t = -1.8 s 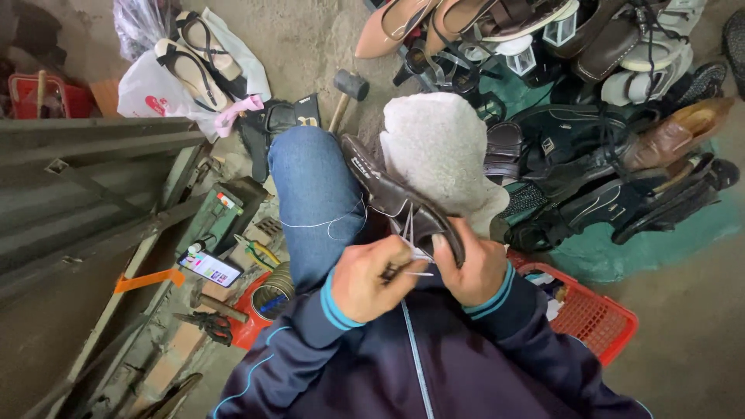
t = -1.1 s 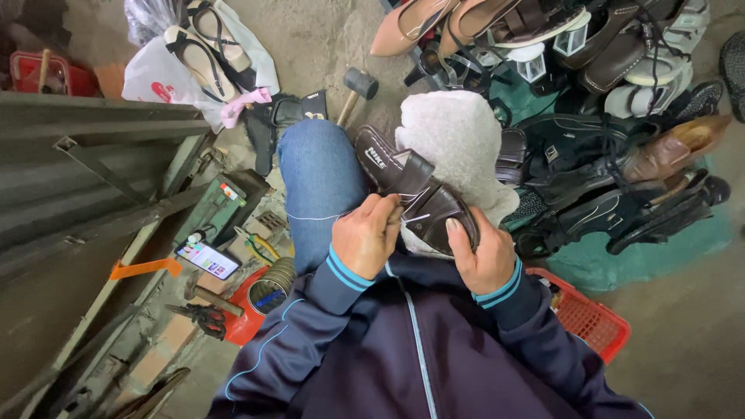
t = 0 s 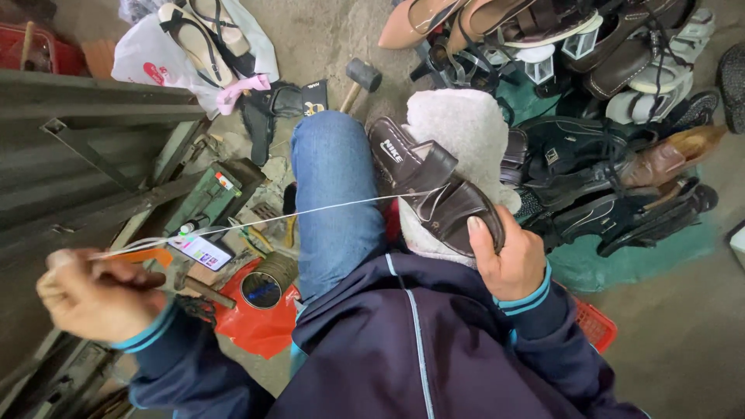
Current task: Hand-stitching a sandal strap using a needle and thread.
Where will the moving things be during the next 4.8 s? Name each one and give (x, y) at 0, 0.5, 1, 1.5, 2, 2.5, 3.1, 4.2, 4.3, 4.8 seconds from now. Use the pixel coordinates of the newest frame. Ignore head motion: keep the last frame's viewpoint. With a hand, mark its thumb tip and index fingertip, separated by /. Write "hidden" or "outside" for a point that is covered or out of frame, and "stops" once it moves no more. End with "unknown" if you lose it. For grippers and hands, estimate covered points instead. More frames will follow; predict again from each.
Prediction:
metal stitching needle (awl): (102, 255) (428, 246) (442, 267) (447, 264) (452, 258) (432, 224) (425, 202) (427, 199) hidden hidden
white thread: (297, 213) (352, 209) (357, 217) (360, 213) (358, 209) (344, 206) (358, 203) (357, 203) (353, 205) hidden
left hand: (73, 252)/(91, 262) (412, 231)/(418, 221) (418, 247)/(435, 215) (419, 251)/(439, 213) (425, 244)/(444, 213) (409, 229)/(421, 195) (428, 224)/(448, 208) (425, 220)/(451, 198) (413, 222)/(440, 202) (403, 225)/(433, 206)
right hand: (475, 222)/(483, 228) (460, 232)/(469, 233) (606, 180)/(593, 214) (498, 264)/(504, 189) (461, 263)/(473, 246) (485, 226)/(480, 223) (493, 208)/(488, 214) (484, 212)/(485, 215) (465, 220)/(475, 209) (430, 241)/(436, 201)

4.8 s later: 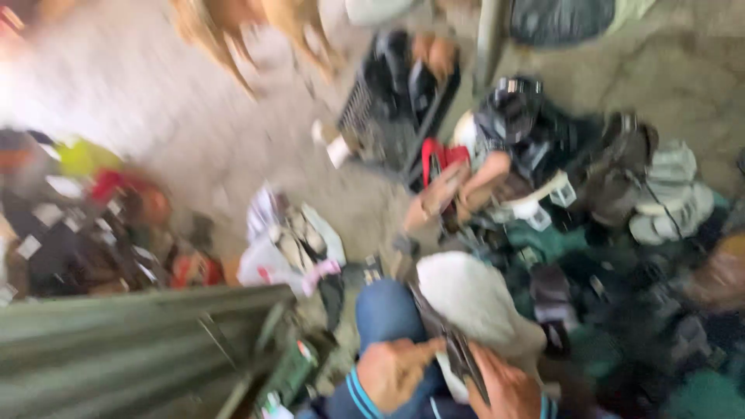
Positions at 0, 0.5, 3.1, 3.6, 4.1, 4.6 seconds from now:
dark brown Nike slide sandal: (448, 338) (424, 309) (420, 334) (436, 320) (446, 312) (458, 329)
white thread: hidden hidden hidden (388, 353) (419, 356) (366, 355)
left hand: (423, 363)/(445, 344) (425, 335)/(443, 319) (418, 358)/(423, 347) (387, 361)/(356, 379) (430, 366)/(416, 348) (448, 356)/(435, 339)
right hand: (471, 381)/(466, 340) (481, 321)/(484, 297) unknown

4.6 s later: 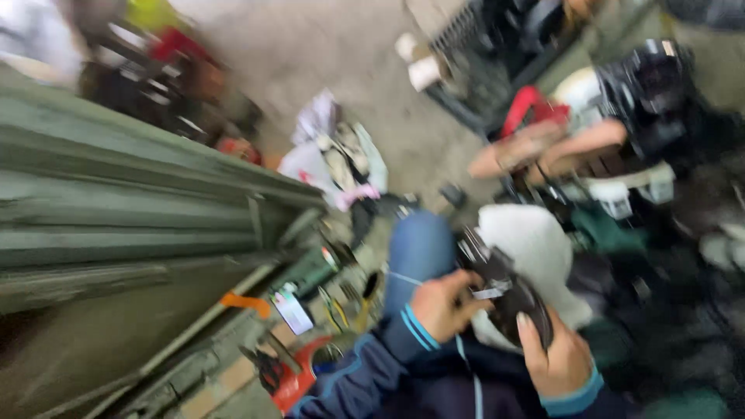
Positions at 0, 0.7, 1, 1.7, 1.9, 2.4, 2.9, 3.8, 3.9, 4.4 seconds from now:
dark brown Nike slide sandal: (503, 286) (514, 282) (515, 283) (515, 279) (514, 278) (515, 278) (515, 278) (514, 292) (525, 296) (519, 290)
metal stitching needle (awl): (487, 293) (521, 313) (523, 323) (521, 284) (531, 303) (531, 309) (521, 313) (504, 322) (502, 323) (536, 361)
white thread: (407, 279) (429, 280) (432, 283) (425, 277) (426, 278) (428, 281) (431, 278) (458, 276) (433, 279) (438, 285)
left hand: (491, 306)/(481, 287) (515, 305)/(521, 290) (514, 323)/(519, 313) (514, 278)/(505, 278) (506, 291)/(514, 295) (513, 288)/(513, 282) (512, 313)/(507, 315) (412, 279)/(416, 255) (484, 314)/(486, 282) (513, 333)/(535, 313)
right hand: (525, 320)/(527, 307) (557, 312)/(550, 306) (558, 315)/(548, 309) (558, 313)/(546, 302) (554, 315)/(546, 303) (556, 312)/(546, 303) (556, 312)/(549, 305) (556, 323)/(555, 324) (573, 329)/(569, 330) (660, 347)/(582, 323)

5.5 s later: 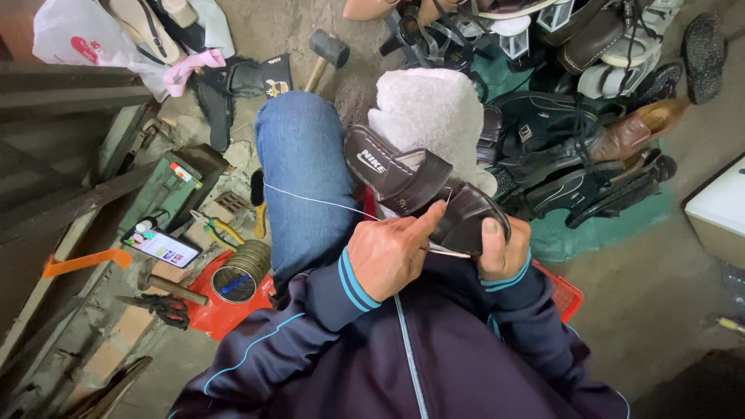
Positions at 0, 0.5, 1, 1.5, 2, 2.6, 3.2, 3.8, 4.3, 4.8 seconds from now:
dark brown Nike slide sandal: (427, 189) (433, 169) (429, 166) (426, 168) (427, 178) (409, 179) (413, 171) (410, 168) (407, 168) (404, 182)
metal stitching needle (awl): (448, 253) (441, 219) (421, 206) hidden hidden hidden hidden hidden hidden hidden
white thread: (326, 203) (342, 199) (344, 196) (343, 196) (337, 195) (330, 188) (320, 183) (304, 193) (300, 199) (283, 197)
left hand: (420, 236)/(444, 205) (408, 241)/(434, 213) (426, 228)/(453, 206) (427, 223)/(454, 203) (414, 233)/(441, 210) (381, 212)/(417, 196) (401, 203)/(432, 187) (404, 199)/(431, 187) (400, 199)/(430, 186) (396, 208)/(407, 186)
right hand: (491, 222)/(473, 241) (490, 204)/(480, 207) (483, 209)/(476, 200) (479, 212)/(476, 203) (465, 222)/(473, 209) (428, 230)/(438, 198) (438, 220)/(447, 186) (436, 225)/(445, 190) (435, 224)/(444, 188) (413, 256)/(442, 199)

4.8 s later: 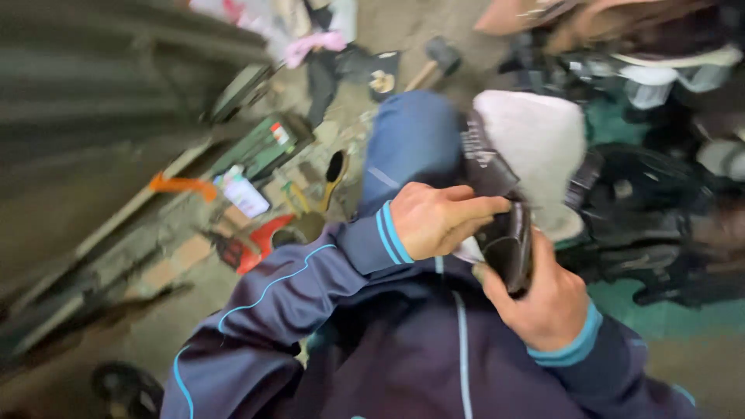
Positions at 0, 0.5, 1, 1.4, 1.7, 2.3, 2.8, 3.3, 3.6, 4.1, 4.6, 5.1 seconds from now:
dark brown Nike slide sandal: (498, 198) (467, 212) (450, 273) (445, 299) (443, 295) (399, 234) (407, 151) (398, 157) (400, 154) (403, 156) (427, 160) (423, 165)
metal stitching needle (awl): hidden hidden hidden hidden hidden hidden hidden (396, 170) (377, 181) (363, 189) (351, 199) (379, 195)
white thread: (382, 178) (364, 187) (356, 229) (354, 232) (340, 238) (323, 209) (370, 184) (432, 150) (410, 170) (375, 190) (378, 193) (461, 190)
left hand: (486, 220)/(504, 202) (455, 243)/(453, 238) (434, 308)/(436, 300) (430, 335)/(431, 323) (426, 330)/(431, 323) (385, 271)/(388, 262) (405, 181)/(408, 170) (395, 178)/(388, 168) (380, 182)/(369, 188) (364, 198)/(336, 203) (340, 205)/(321, 214) (383, 187)/(375, 207)
right hand: (480, 272)/(529, 226) (534, 261)/(556, 221) (505, 336)/(501, 329) (526, 358)/(524, 350) (469, 336)/(471, 325) (433, 281)/(432, 247) (440, 180)/(436, 154) (451, 168)/(443, 139) (436, 168)/(429, 136) (380, 236)/(405, 159) (423, 213)/(459, 139) (504, 219)/(492, 228)

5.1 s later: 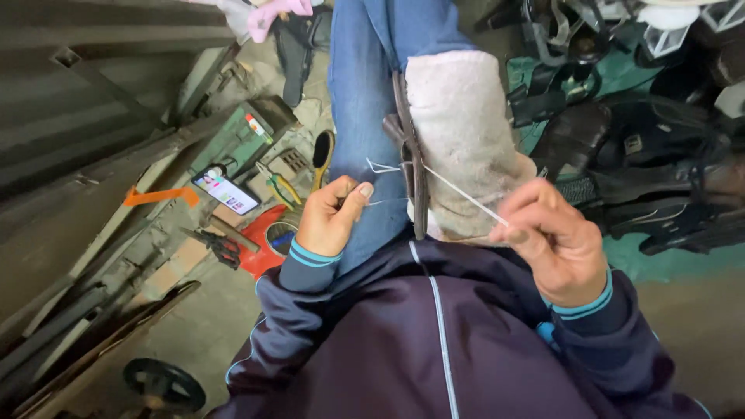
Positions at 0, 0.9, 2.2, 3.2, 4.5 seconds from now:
dark brown Nike slide sandal: (410, 157) (442, 137) (448, 142) (445, 137) (461, 135)
metal stitching needle (awl): (366, 193) (436, 184) hidden (487, 209) (480, 174)
white thread: (454, 189) (433, 153) (381, 165) (371, 180) (388, 164)
left hand: (369, 187)/(363, 208) (428, 176)/(408, 198) (289, 178)/(279, 164) (450, 191)/(467, 166) (441, 213)/(461, 189)
right hand: (503, 229)/(491, 236) (480, 172)/(485, 186) (478, 189)/(495, 189) (513, 221)/(535, 144) (538, 179)/(544, 142)

